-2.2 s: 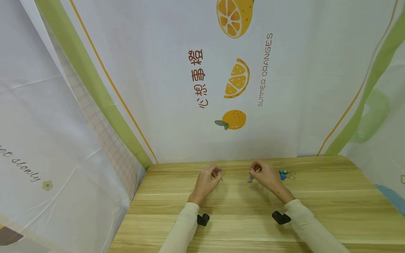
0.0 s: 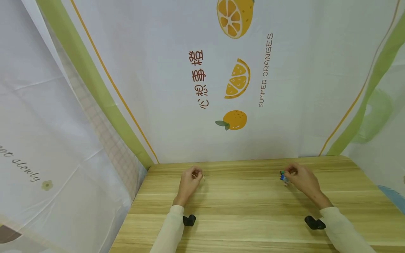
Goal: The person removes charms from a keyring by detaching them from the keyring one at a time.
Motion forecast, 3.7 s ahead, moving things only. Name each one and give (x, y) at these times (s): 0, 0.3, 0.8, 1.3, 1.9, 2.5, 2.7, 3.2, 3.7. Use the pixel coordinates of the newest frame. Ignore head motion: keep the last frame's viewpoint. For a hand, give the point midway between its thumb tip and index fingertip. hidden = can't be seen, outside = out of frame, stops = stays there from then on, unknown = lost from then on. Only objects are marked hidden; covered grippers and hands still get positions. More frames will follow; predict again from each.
metal keyring with silver keys: (201, 177) (199, 178) (197, 180) (194, 182) stops
left hand: (199, 173) (197, 174) (193, 177) (189, 180) (188, 184) (188, 185) (187, 184) (186, 181) (187, 180)
right hand: (282, 173) (285, 173) (290, 174) (296, 176) (302, 181) (305, 183) (305, 182) (301, 180) (290, 175)

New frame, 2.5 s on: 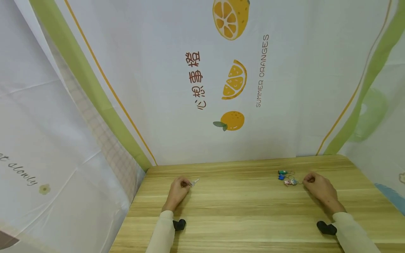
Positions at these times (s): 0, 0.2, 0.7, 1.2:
right hand: (303, 182) (303, 181) (299, 179) (288, 174)

